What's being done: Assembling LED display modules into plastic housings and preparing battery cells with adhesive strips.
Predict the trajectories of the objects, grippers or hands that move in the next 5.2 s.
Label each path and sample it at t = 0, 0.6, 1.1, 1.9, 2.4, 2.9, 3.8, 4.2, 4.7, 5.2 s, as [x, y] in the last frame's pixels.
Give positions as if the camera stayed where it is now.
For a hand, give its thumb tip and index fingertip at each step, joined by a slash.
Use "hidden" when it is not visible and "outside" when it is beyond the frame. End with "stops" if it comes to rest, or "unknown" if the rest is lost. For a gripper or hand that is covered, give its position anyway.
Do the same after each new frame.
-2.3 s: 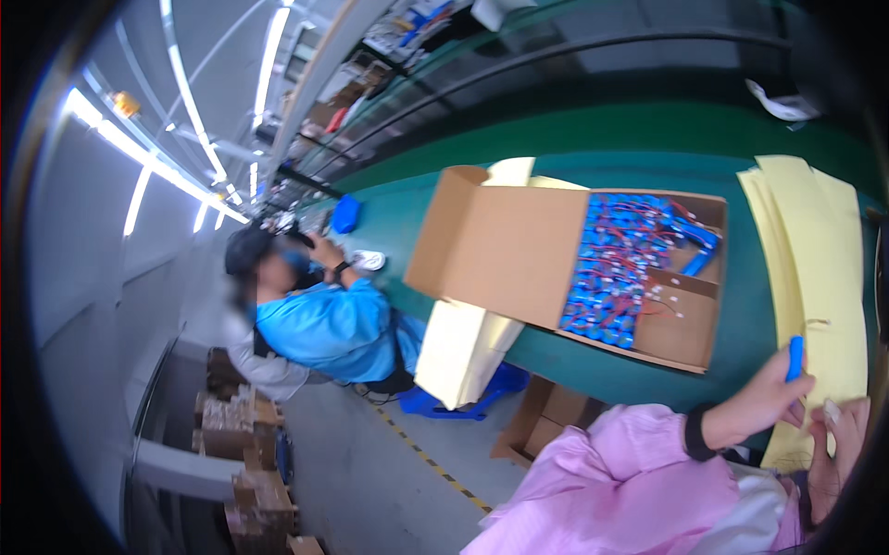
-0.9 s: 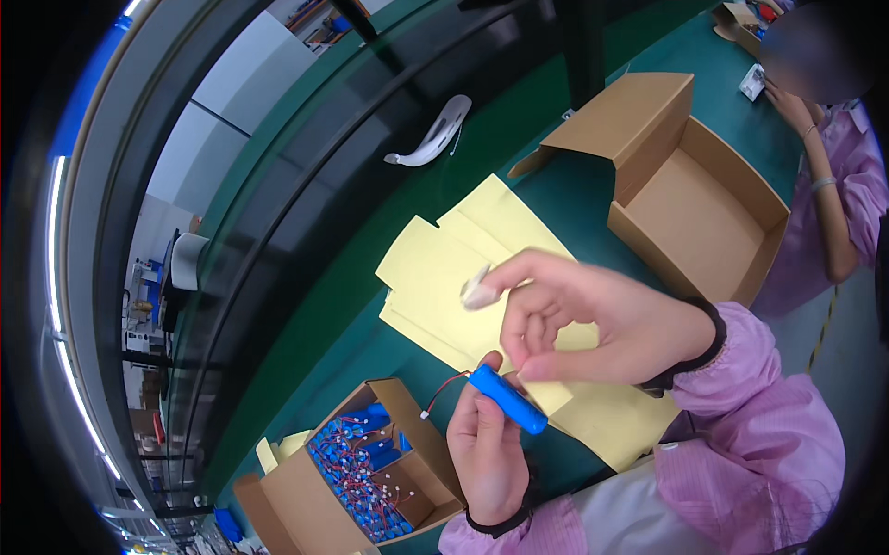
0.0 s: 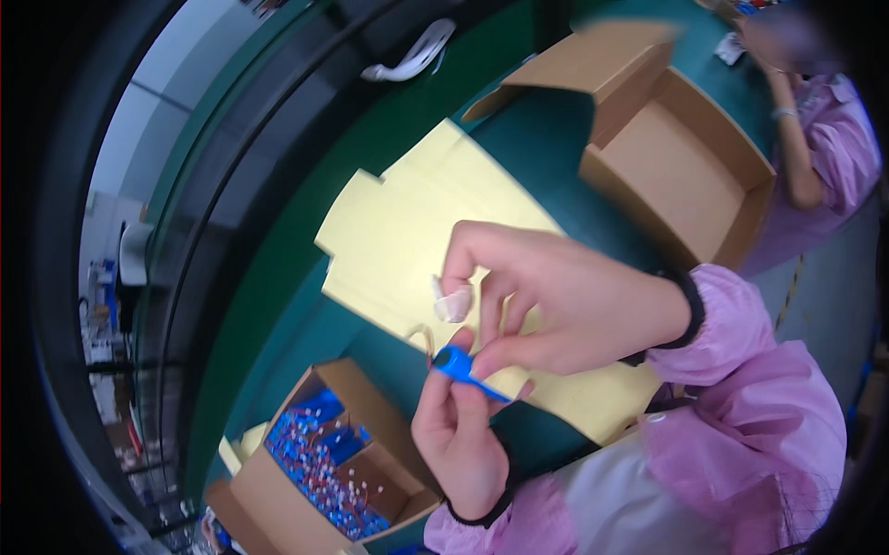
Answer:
blue battery cell with wires: [468, 375] [480, 384] [449, 406] [684, 133] [614, 154] [602, 156] [615, 156] stops
yellow adhesive backing sheet: [438, 284] [438, 284] [438, 284] [438, 284] [438, 284] [438, 284] [438, 284] [438, 284] [483, 309] [487, 315]
small yellow adhesive strip: [506, 380] [491, 393] hidden hidden hidden hidden hidden hidden hidden hidden
left hand: [457, 377]/[451, 337] [487, 395]/[469, 358] [427, 390]/[431, 343] [543, 417]/[573, 359] [575, 417]/[597, 378] [604, 420]/[607, 386] [574, 409]/[542, 356] [578, 404]/[542, 366] [578, 422]/[540, 415] [571, 424]/[565, 411]
right hand: [481, 361]/[448, 308] [465, 386]/[423, 313] [477, 439]/[420, 375] [682, 146]/[685, 94] [622, 157]/[620, 116] [614, 176]/[621, 134] [605, 394]/[588, 387] [593, 404]/[573, 395] [611, 403]/[585, 348] [615, 404]/[593, 399]

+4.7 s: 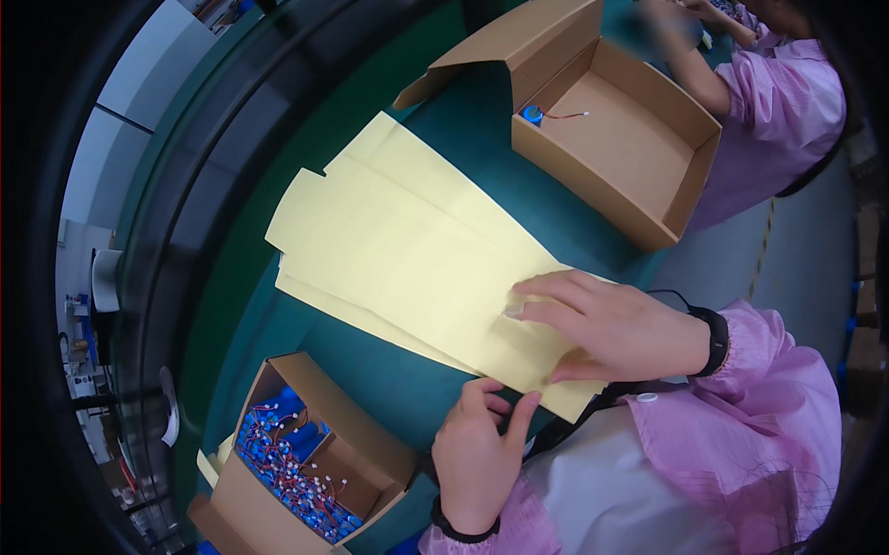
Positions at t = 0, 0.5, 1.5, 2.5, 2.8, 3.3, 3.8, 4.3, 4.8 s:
blue battery cell with wires: hidden hidden [296, 387] [296, 387] [296, 387] [296, 387] [296, 387] [285, 415] [270, 461]
yellow adhesive backing sheet: [424, 284] [425, 286] [442, 283] [377, 306] [435, 283] [405, 275] [439, 248] stops
small yellow adhesive strip: hidden hidden [575, 349] [419, 346] [377, 297] [464, 187] [413, 259] [381, 293] [399, 300]
left hand: [534, 395]/[494, 391] [525, 395]/[518, 384] [513, 391]/[499, 392] [445, 478]/[436, 461] [491, 421]/[432, 397] [472, 412]/[458, 398] [397, 467]/[390, 438] [301, 398]/[293, 388] [261, 469]/[228, 434]
right hand: [566, 371]/[525, 311] [567, 370]/[539, 363] [571, 334]/[567, 330] [413, 329]/[412, 308] [394, 278]/[396, 264] [469, 159]/[439, 148] [426, 227]/[421, 224] [402, 269]/[402, 262] [403, 282]/[404, 283]

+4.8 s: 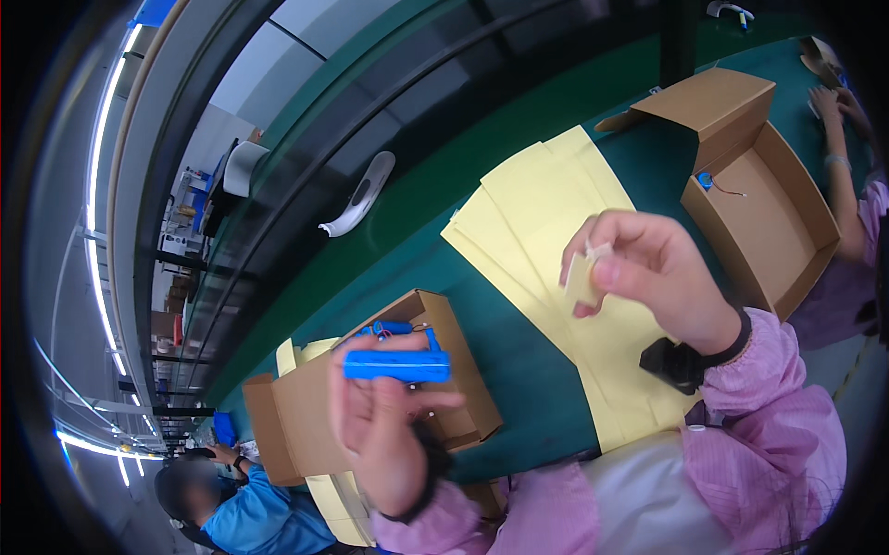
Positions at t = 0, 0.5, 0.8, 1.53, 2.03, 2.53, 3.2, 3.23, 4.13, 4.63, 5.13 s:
blue battery cell with wires: [397, 366] [512, 322] [516, 319] [507, 319] [540, 369] [717, 310] [713, 193] stops
small yellow adhesive strip: [582, 283] [545, 301] [543, 303] [520, 322] hidden hidden hidden hidden hidden hidden hidden
white plastic housing with LED board: hidden hidden [475, 102] [475, 102] [475, 102] [475, 102] [475, 102] [475, 102] [463, 87] [525, 320] [467, 336]
left hand: [395, 368]/[374, 331] [498, 323]/[507, 286] [500, 321]/[510, 284] [495, 320]/[503, 281] [510, 343]/[563, 344] [618, 388]/[631, 356] [628, 434]/[645, 411] [627, 435]/[644, 412] [627, 443]/[645, 412] [467, 362]/[567, 317] [449, 368]/[516, 315]
right hand: [592, 272]/[587, 273] [570, 298]/[576, 305] [565, 305]/[575, 307] [540, 326]/[554, 261] [543, 341]/[527, 323] [728, 310]/[721, 291] [731, 227]/[732, 178] [731, 233]/[733, 184] [489, 86]/[474, 73] [472, 201]/[463, 221] [508, 407]/[497, 378]

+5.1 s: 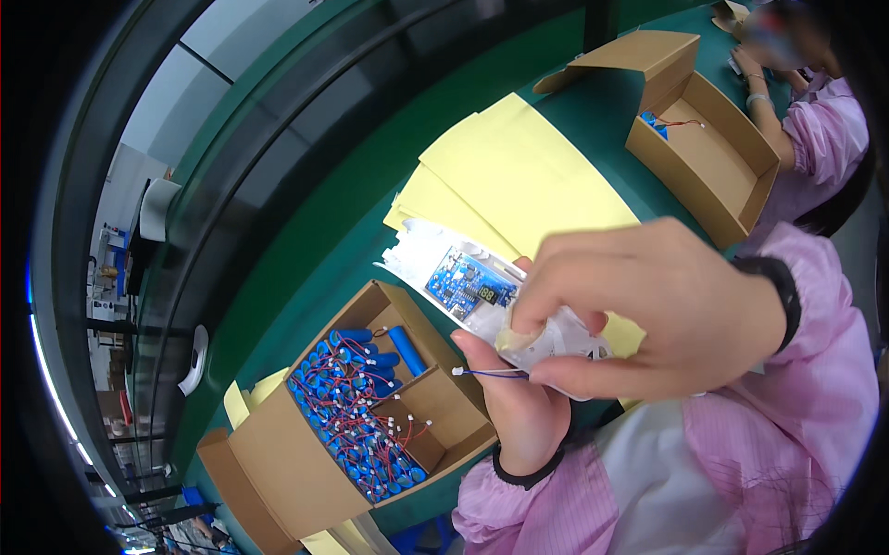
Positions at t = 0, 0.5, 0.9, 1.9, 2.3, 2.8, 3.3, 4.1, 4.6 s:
white plastic housing with LED board: [479, 294] [468, 304] [458, 335] [493, 334] [487, 322] [485, 317] [488, 324] [483, 331] [495, 327]
left hand: [449, 355]/[506, 276] [467, 349]/[486, 283] [426, 372]/[466, 286] [424, 454]/[460, 303] [406, 402]/[460, 291] [408, 392]/[461, 293] [417, 398]/[446, 299] [407, 387]/[434, 312] [418, 408]/[453, 320]
right hand: [551, 372]/[536, 335] [518, 375]/[520, 352] [537, 380]/[584, 322] [538, 315]/[564, 258] [535, 351]/[543, 327] [545, 325]/[542, 314] [518, 317]/[545, 282] [521, 314]/[524, 268] [537, 308]/[518, 254]

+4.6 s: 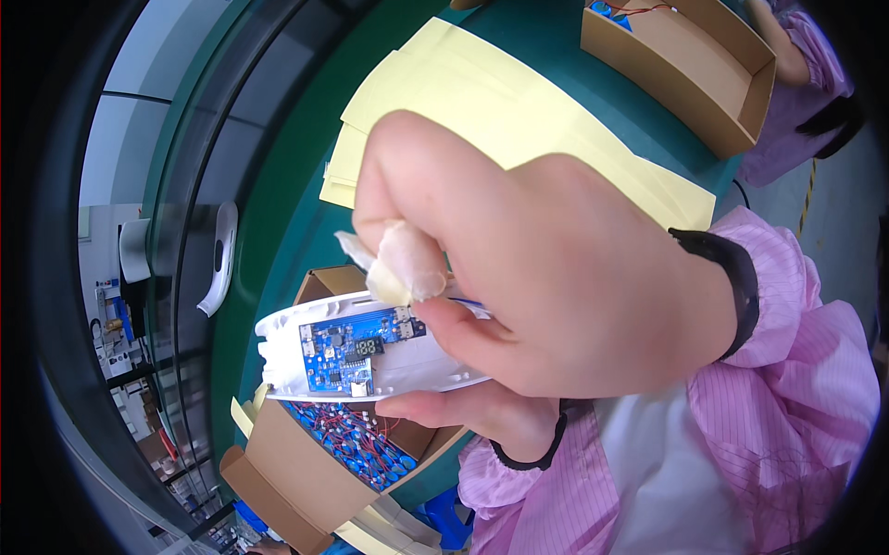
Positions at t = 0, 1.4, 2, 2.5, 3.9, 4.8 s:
white plastic housing with LED board: [382, 347] [457, 304] [425, 295] [330, 39] outside outside
white plastic housing with LED board: [222, 259] [222, 259] [222, 259] [222, 259] [437, 224] [342, 255]
left hand: [370, 412]/[392, 304] [369, 361]/[416, 244] [368, 364]/[392, 241] [407, 319]/[429, 218] [418, 320]/[418, 236] [402, 349]/[413, 237]
right hand: [458, 293]/[396, 241] [517, 236]/[536, 259] [520, 344]/[465, 217] [347, 34]/[324, 2] [239, 77]/[218, 100] [459, 319]/[446, 220]

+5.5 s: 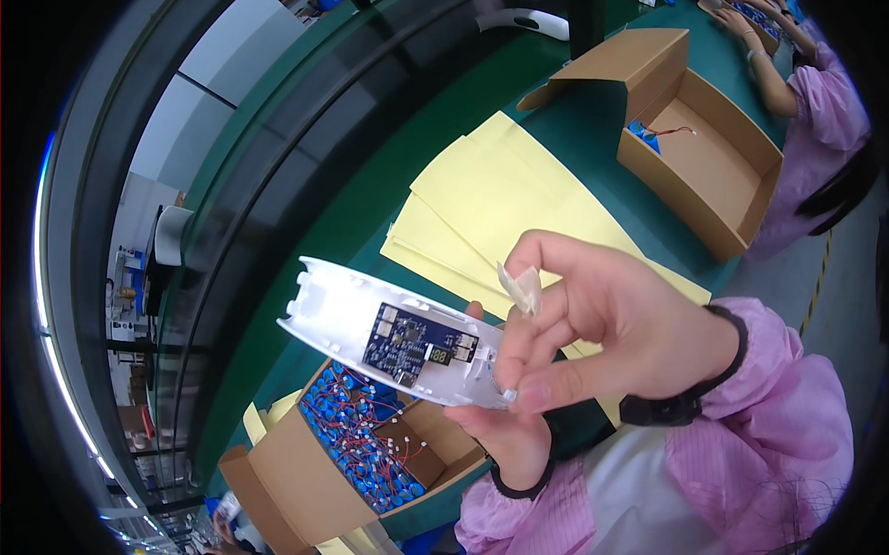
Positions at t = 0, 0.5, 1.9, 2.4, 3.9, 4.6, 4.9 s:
white plastic housing with LED board: [414, 344] [433, 335] [437, 330] [440, 330] [445, 333] [452, 337] [462, 329]
left hand: [441, 397]/[466, 313] [441, 418]/[422, 326] [422, 414]/[424, 333] [416, 411]/[432, 328] [430, 398]/[436, 320] [454, 395]/[471, 316] [452, 389]/[461, 319]
right hand: [520, 395]/[525, 295] [519, 345]/[528, 258] [504, 356]/[519, 363] [510, 344]/[537, 355] [497, 339]/[513, 338] [491, 325]/[501, 296] [506, 309]/[494, 279]

